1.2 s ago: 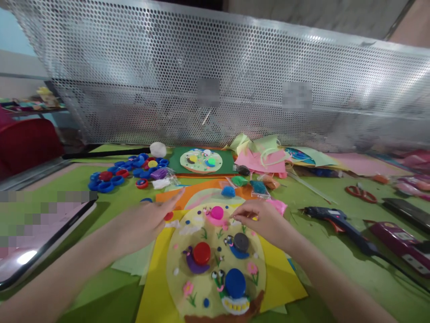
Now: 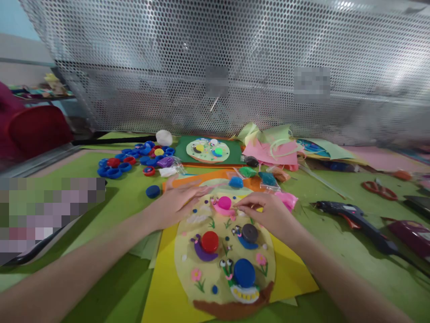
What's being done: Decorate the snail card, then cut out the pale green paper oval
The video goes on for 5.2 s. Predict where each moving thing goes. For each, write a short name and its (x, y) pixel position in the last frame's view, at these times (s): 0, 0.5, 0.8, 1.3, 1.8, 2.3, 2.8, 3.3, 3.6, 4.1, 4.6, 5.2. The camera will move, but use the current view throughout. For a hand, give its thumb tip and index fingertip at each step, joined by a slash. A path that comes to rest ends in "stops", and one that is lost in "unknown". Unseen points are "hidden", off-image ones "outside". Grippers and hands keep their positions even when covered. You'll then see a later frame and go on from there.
left hand: (200, 197)/(209, 189) (198, 201)/(208, 191) (199, 202)/(208, 192) (200, 203)/(209, 194) (201, 205)/(210, 196) (201, 206)/(209, 197) (204, 207)/(210, 196) (203, 207)/(208, 191) (203, 207)/(206, 190) (202, 208)/(211, 191) (186, 220)/(211, 186) (186, 220)/(211, 187)
right hand: (240, 207)/(234, 210) (240, 210)/(233, 212) (239, 211)/(233, 213) (239, 211)/(232, 213) (239, 210)/(232, 212) (240, 214)/(233, 217) (234, 226)/(226, 232) (233, 226)/(224, 230) (233, 225)/(224, 229) (229, 227)/(221, 231) (220, 226)/(213, 233) (222, 230)/(216, 237)

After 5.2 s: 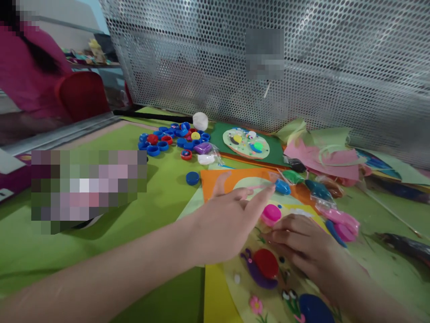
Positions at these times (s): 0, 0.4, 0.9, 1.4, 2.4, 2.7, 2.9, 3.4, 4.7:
left hand: (238, 220)/(272, 188) (241, 216)/(273, 190) (241, 218)/(271, 191) (241, 217)/(269, 195) (245, 221)/(278, 195) (250, 226)/(280, 197) (251, 228)/(286, 205) (246, 228)/(292, 213) (253, 234)/(300, 213)
right hand: (275, 240)/(264, 244) (270, 238)/(258, 237) (281, 237)/(256, 236) (283, 242)/(254, 234) (290, 245)/(261, 234) (293, 246)/(262, 236) (292, 245)/(263, 234) stops

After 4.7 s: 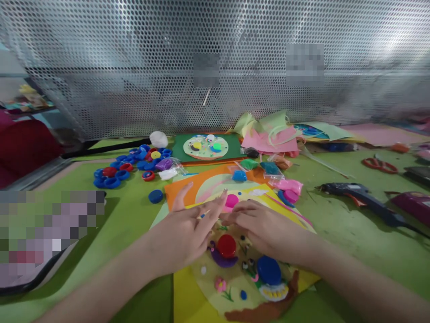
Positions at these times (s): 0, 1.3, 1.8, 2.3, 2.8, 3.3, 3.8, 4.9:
left hand: (209, 229)/(229, 198) (216, 216)/(209, 180) unknown
right hand: (246, 227)/(223, 223) (280, 164)/(272, 151) (274, 172)/(271, 163) (267, 189)/(264, 174) (263, 197)/(257, 180) (268, 191)/(258, 182) (289, 196)/(278, 180) (280, 186)/(271, 178)

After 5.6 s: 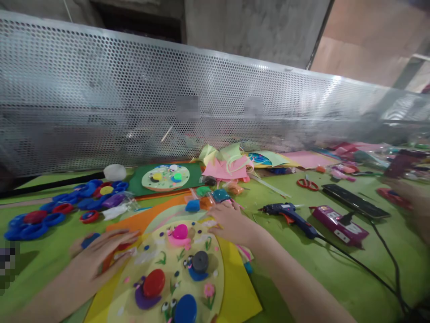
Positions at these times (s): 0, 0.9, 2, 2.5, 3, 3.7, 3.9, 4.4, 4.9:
yellow snail card: (171, 282) (171, 282) (171, 282) (172, 290) (171, 285) (149, 270) (159, 271) (129, 248) (155, 212)
left hand: (127, 252)/(136, 238) (126, 253)/(134, 241) (122, 247)/(130, 225) (126, 252)/(130, 232) (121, 239)/(121, 226) (112, 228)/(100, 211) (116, 237)/(100, 209) (60, 224)/(17, 195) (108, 230)/(118, 223)
right hand: (207, 232)/(205, 218) (205, 233)/(206, 221) (227, 212)/(218, 207) (221, 227)/(215, 213) (225, 218)/(222, 215) (223, 208)/(221, 209) (214, 217)/(211, 213) (200, 220)/(203, 197) (211, 202)/(210, 198)

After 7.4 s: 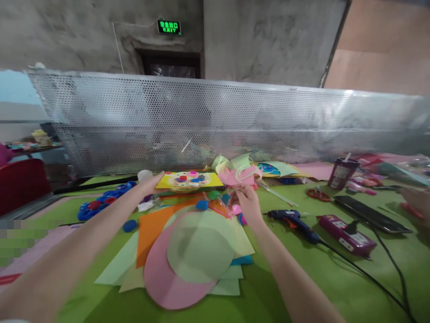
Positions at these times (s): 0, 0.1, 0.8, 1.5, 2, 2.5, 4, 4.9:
orange paper sheet: (153, 229) (153, 229) (153, 229) (153, 229) (149, 244) (153, 244) (133, 176) (177, 193)
pale green paper oval: (201, 246) (201, 246) (199, 241) (201, 237) (203, 239) (205, 237) stops
pink paper oval: (171, 276) (171, 276) (159, 271) (165, 256) (166, 250) (168, 248) (183, 245) (183, 245)
right hand: (236, 191)/(236, 188) (235, 192)/(233, 189) outside/(160, 267) (182, 289)/(181, 253) (179, 292)/(175, 262) (189, 272)/(183, 263) (205, 232)/(204, 226) (213, 215)/(209, 208)

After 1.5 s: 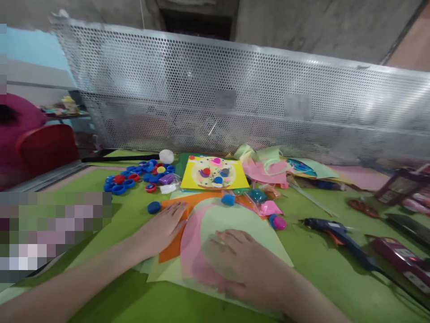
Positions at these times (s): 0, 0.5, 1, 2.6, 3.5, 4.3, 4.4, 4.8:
orange paper sheet: (178, 231) (180, 237) (182, 235) (163, 155) (213, 183) (192, 193) (196, 192) (197, 205)
pale green paper oval: (232, 235) (233, 237) (235, 235) (243, 238) (243, 238) (250, 220) (252, 216) (249, 209)
pink paper oval: (195, 251) (195, 244) (198, 242) (222, 248) stops
left hand: (185, 220)/(190, 206) (185, 215)/(189, 206) (182, 211)/(183, 203) (133, 172)/(137, 161) (161, 181)/(162, 173) (159, 181)/(161, 176) (165, 189)/(166, 178) (172, 200)/(174, 188)
right hand: (214, 292)/(208, 247) (209, 293)/(202, 256) (218, 271)/(210, 258) (240, 232)/(235, 222) (253, 215)/(246, 205) (234, 235)/(222, 221) (235, 234)/(226, 223) (238, 233)/(229, 216)

